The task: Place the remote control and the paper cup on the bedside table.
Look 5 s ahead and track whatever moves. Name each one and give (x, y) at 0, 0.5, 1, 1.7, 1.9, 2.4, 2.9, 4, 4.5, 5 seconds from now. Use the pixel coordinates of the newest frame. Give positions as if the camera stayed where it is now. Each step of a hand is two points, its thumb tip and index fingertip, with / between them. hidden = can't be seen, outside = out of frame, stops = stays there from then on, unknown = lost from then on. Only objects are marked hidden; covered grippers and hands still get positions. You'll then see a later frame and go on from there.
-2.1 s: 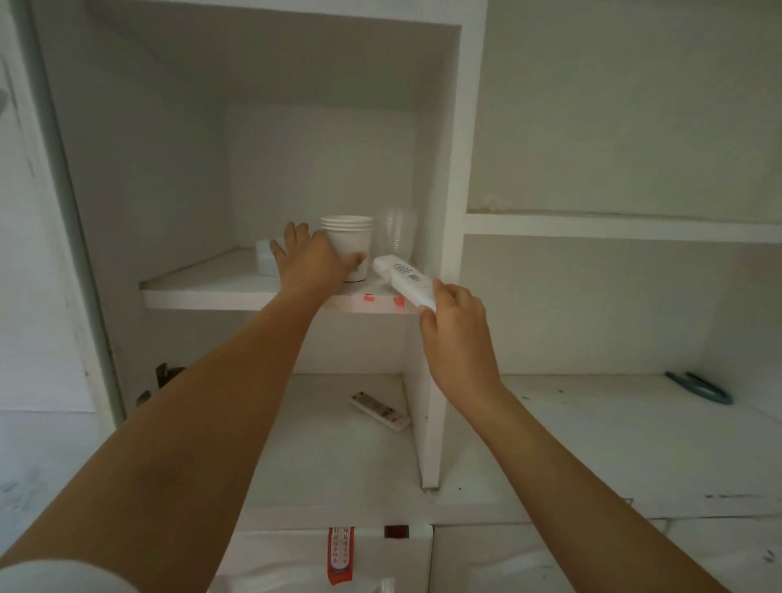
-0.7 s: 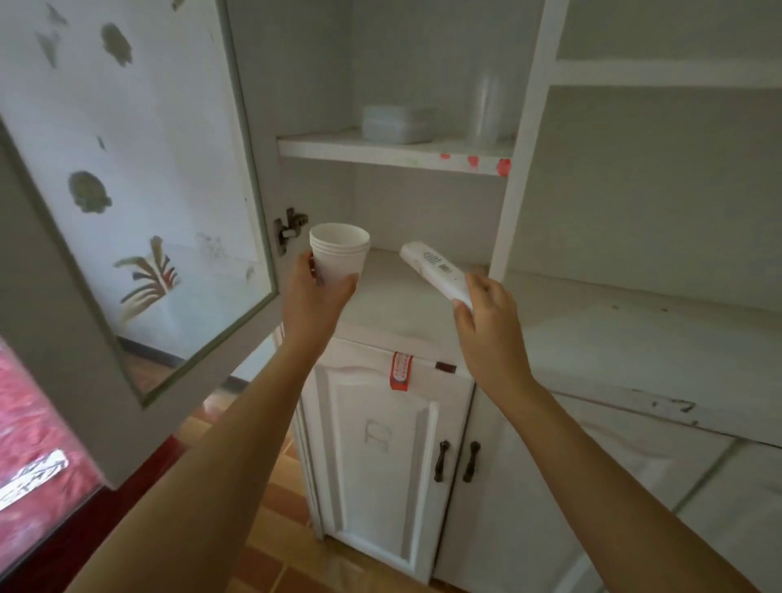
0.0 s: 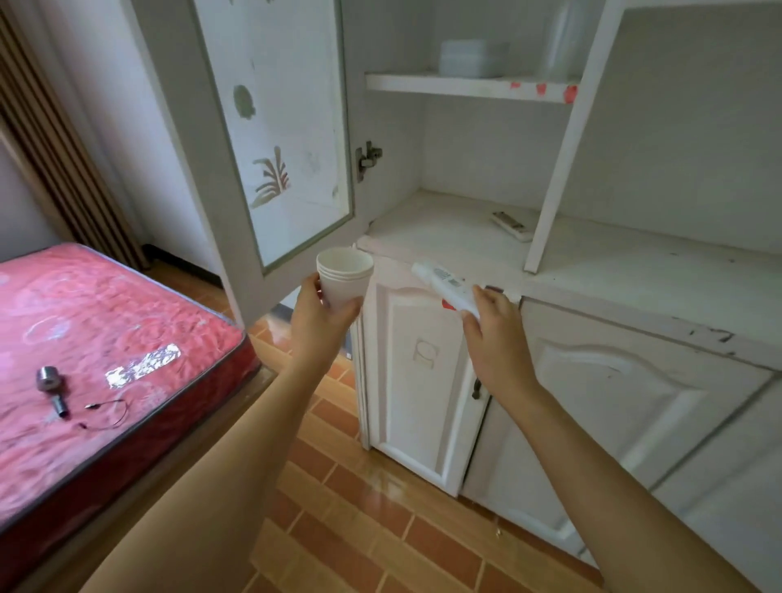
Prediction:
white paper cup stack: (345, 276) (274, 422) outside hidden hidden hidden hidden hidden hidden hidden
white remote control: (448, 289) (459, 431) outside hidden hidden hidden hidden hidden hidden hidden
left hand: (363, 298)/(331, 276) (303, 455)/(254, 414) outside unknown
right hand: (466, 309)/(475, 276) (489, 475)/(497, 412) outside unknown

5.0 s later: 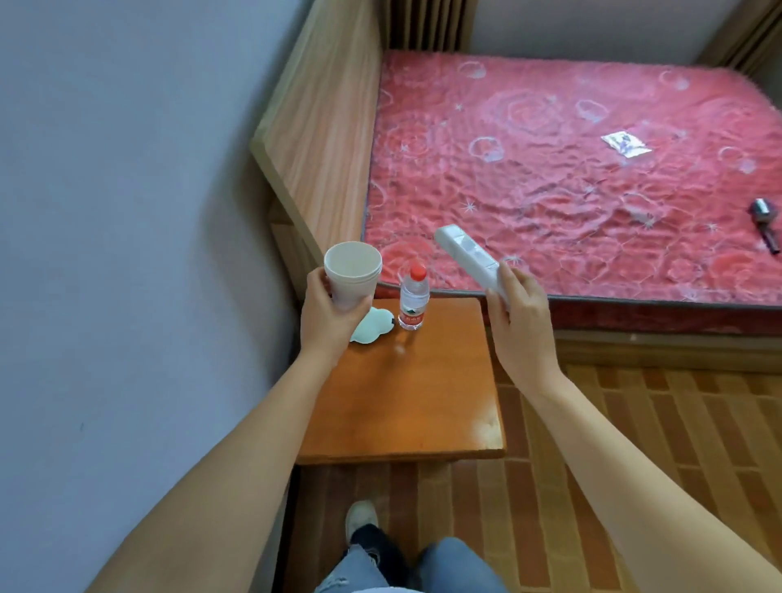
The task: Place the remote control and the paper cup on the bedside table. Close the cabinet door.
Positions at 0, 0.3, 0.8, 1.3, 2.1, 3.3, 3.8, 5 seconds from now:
white paper cup stack: (352, 273) (400, 266) (429, 305) (453, 317) stops
white remote control: (472, 258) (522, 258) (526, 284) (506, 319) (502, 331) (416, 349) (415, 355) (430, 352)
left hand: (377, 296)/(338, 272) (423, 289)/(388, 259) (445, 320)/(422, 296) (464, 330)/(445, 310) (435, 363)/(420, 338) (375, 387)/(363, 360) (374, 388)/(363, 360) (432, 335)/(432, 302)
right hand: (493, 291)/(501, 262) (536, 288)/(546, 267) (539, 304)/(542, 293) (515, 332)/(520, 323) (511, 346)/(517, 336) (419, 358)/(431, 348) (431, 365)/(435, 347) (514, 338)/(527, 310)

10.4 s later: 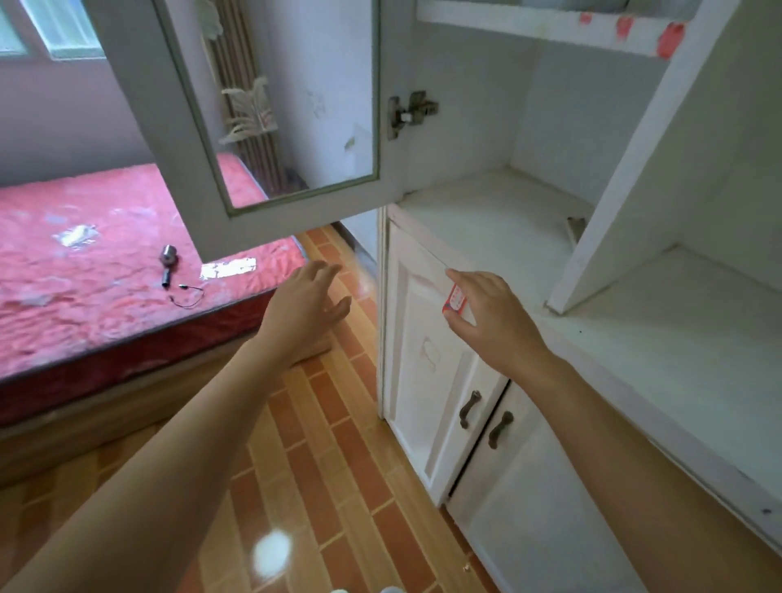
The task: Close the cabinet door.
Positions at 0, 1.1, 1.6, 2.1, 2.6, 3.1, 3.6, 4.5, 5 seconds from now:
white cabinet door with glass panel: (275, 104) (268, 57) (268, 62) (268, 67) (288, 73) (350, 97) (424, 111) (496, 104) (512, 95)
left hand: (348, 296)/(339, 264) (209, 232)/(187, 193) (179, 225)/(188, 203) (182, 234)/(193, 224) (246, 254)/(244, 254) (336, 279)/(320, 274) (438, 289)/(409, 276) (534, 272)/(505, 261) (569, 260)/(539, 252)
right hand: (445, 306)/(447, 266) (290, 245)/(289, 198) (278, 255)/(272, 204) (283, 269)/(274, 214) (327, 297)/(322, 243) (459, 308)/(471, 268) (506, 335)/(506, 294) (563, 345)/(554, 318) (568, 366)/(562, 347)

